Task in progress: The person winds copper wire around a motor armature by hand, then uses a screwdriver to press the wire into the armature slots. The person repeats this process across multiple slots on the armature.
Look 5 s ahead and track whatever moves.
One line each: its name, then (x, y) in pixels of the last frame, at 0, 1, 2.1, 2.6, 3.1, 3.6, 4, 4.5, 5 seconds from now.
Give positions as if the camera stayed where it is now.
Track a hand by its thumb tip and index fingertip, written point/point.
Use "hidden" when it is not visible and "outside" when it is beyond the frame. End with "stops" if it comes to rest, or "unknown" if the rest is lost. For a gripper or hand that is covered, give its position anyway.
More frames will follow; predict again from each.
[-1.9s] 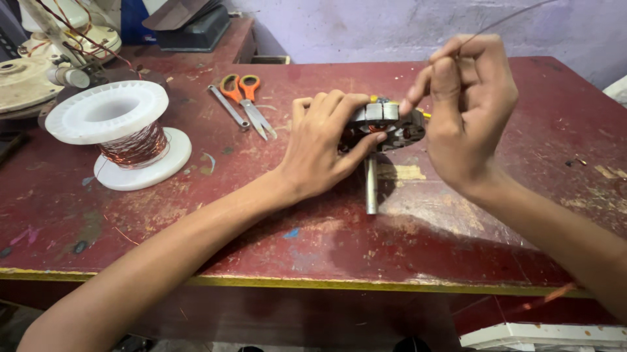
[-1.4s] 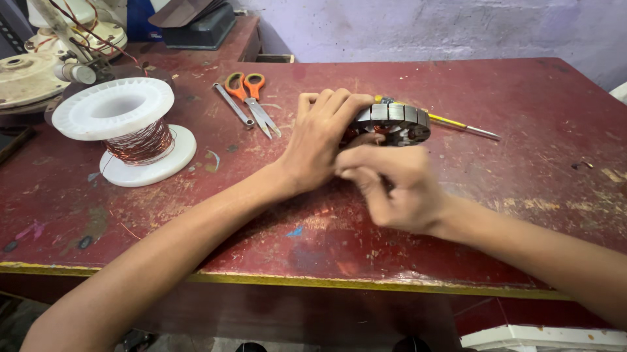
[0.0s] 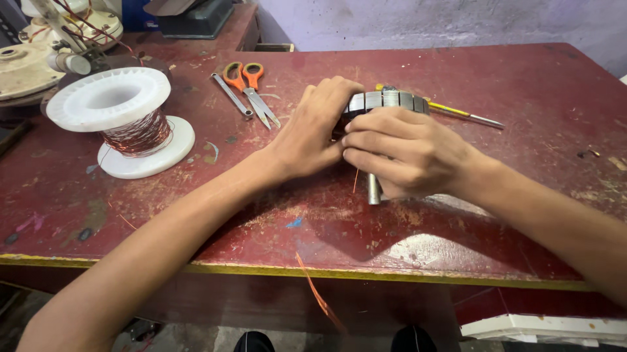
metal motor armature with shaft: (385, 110) (378, 114) (370, 114) (372, 112) (365, 112) (368, 109) (375, 111) stops
loose strand of copper wire: (356, 176) (334, 180) (313, 188) (275, 219) (268, 221) (261, 224) (255, 226) (285, 253) (361, 226)
left hand: (349, 137)/(359, 94) (364, 126)/(360, 91) (335, 115)/(351, 55) (354, 122)/(345, 146) (341, 136)/(323, 164) (175, 215)/(173, 243) (331, 137)/(309, 158) (339, 170)/(322, 194) (235, 205)/(196, 200)
right hand: (373, 163)/(357, 153) (328, 217)/(328, 204) (368, 122)/(362, 110) (368, 118)/(361, 107) (373, 113)/(360, 101) (370, 113)/(357, 103) (371, 118)/(370, 102) (366, 122)/(371, 101) (367, 122)/(373, 105)

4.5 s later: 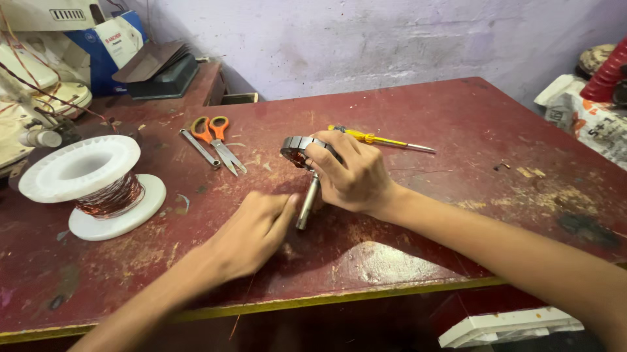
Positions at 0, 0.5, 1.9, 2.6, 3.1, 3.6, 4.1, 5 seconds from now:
metal motor armature with shaft: (312, 156) (311, 157) (312, 162) (311, 164) (303, 159) (297, 156) stops
white spool of copper wire: (100, 189) (100, 189) (235, 92) (222, 92) (237, 99) (197, 75) (191, 90) (198, 71)
loose strand of copper wire: (250, 288) (315, 253) (315, 253) (315, 253) (265, 326) (295, 219) (325, 112) (279, 157)
left hand: (292, 205)/(283, 228) (202, 250)/(165, 251) (171, 49)/(230, 52) (135, 88)/(209, 49) (159, 122)/(196, 48) (254, 115)/(138, 16) (225, 126)/(157, 2) (185, 108)/(71, 32)
right hand: (311, 160)/(309, 145) (313, 160)/(311, 147) (327, 180)/(316, 134) (320, 161)/(325, 137) (299, 171)/(299, 170) (304, 163)/(304, 156) (352, 122)/(342, 123) (300, 180)/(294, 186)

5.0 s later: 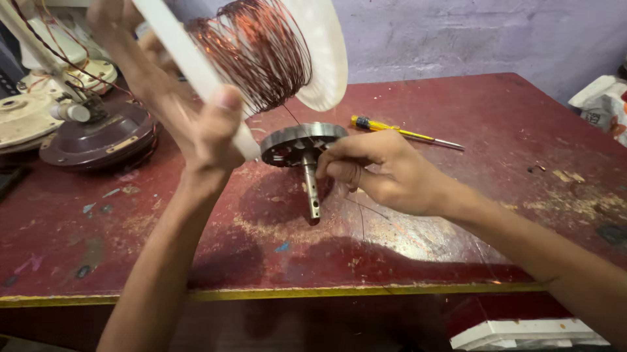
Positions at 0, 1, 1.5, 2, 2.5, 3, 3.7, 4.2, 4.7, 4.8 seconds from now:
metal motor armature with shaft: (305, 147) (305, 147) (305, 147) (305, 147) (305, 147) (305, 147) (297, 149) (292, 151) (318, 146) (326, 144)
white spool of copper wire: (250, 54) (279, 142) (214, 59) (231, 112) (249, 117) (164, 23) (240, 143) (151, 238) (149, 189) (153, 189)
loose strand of copper wire: (312, 147) (403, 165) (314, 171) (357, 110) (332, 145) (311, 176) hidden hidden hidden hidden
left hand: (229, 91)/(123, 10) (213, 105)/(286, 37) (216, 79)/outside (226, 138)/(194, 5) (123, 57)/(263, 20) (137, 21)/outside (138, 83)/(286, 54) (132, 218)/(194, 160) (187, 173)/(175, 128) (188, 171)/(177, 127)
right hand: (333, 171)/(326, 177) (408, 76)/(400, 78) (329, 192)/(311, 177) (380, 105)/(374, 102) (351, 154)/(335, 147) (339, 202)/(334, 191) (327, 126)/(324, 120) (318, 167)/(320, 118) (359, 140)/(352, 123) (370, 138)/(366, 122)

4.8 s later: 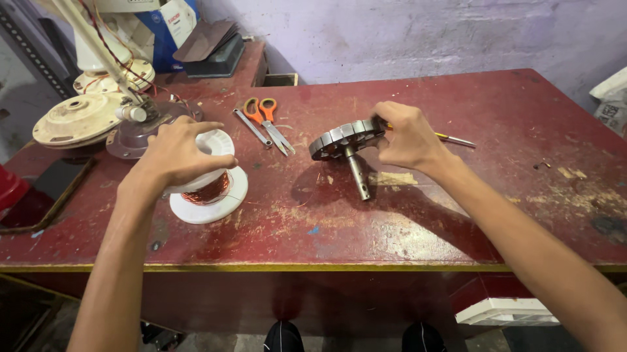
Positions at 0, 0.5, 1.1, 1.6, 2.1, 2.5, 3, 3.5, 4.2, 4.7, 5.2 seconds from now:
metal motor armature with shaft: (347, 141) (372, 140) (366, 134) stops
white spool of copper wire: (202, 179) (194, 164) stops
left hand: (229, 164)/(218, 126) (243, 129)/(236, 104) (351, 142)/(341, 131) (351, 144)/(341, 134) (354, 146)/(340, 118) (350, 143)/(349, 118) (354, 147)/(351, 121) (356, 156)/(340, 155) (352, 147)/(345, 150) (353, 148)/(349, 146) (352, 134)/(355, 142)
right hand: (386, 135)/(382, 121) (394, 159)/(385, 136) (389, 145)/(398, 133) (368, 146)/(382, 130) (367, 143)/(380, 113) (356, 148)/(363, 115) (359, 144)/(367, 122) (360, 143)/(370, 121) stops

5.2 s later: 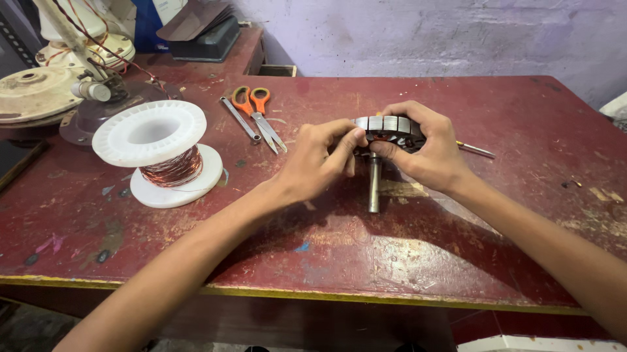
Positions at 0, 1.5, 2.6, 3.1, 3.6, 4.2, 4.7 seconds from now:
yellow screwdriver: (462, 145) (462, 145) (462, 145) (462, 145) (462, 145) (462, 145) (435, 139)
left hand: (361, 131)/(363, 142) (366, 165)/(372, 148) (373, 164)/(387, 143) (376, 166)/(384, 151) (382, 164)/(385, 160) (373, 146)/(362, 92) (369, 148)/(370, 107)
right hand: (371, 148)/(381, 121) (376, 143)/(385, 119) (384, 140)/(390, 117) (383, 141)/(395, 113) (383, 145)/(406, 122) (375, 151)/(386, 118) (458, 157)/(472, 155)

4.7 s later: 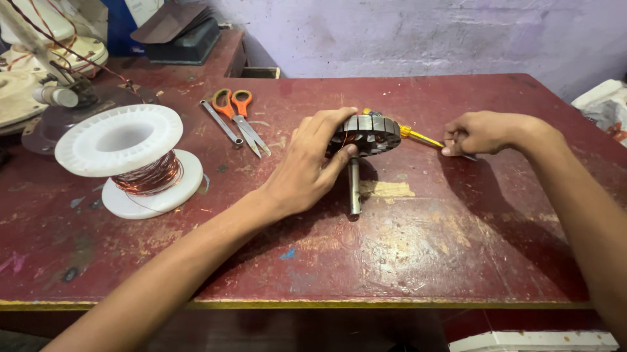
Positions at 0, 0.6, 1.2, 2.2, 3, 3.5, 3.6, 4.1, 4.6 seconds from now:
yellow screwdriver: (420, 137) (414, 132) (488, 40) (383, 56) (359, 57) (357, 57) (358, 54) (365, 57) (379, 56)
right hand: (444, 154)/(458, 151) (407, 144)/(435, 153) (469, 37)/(455, 47) (372, 57)/(372, 71) (351, 88)/(355, 84) (346, 97)/(359, 88) (349, 96)/(359, 87) (358, 74)/(358, 68) (370, 58)/(368, 65)

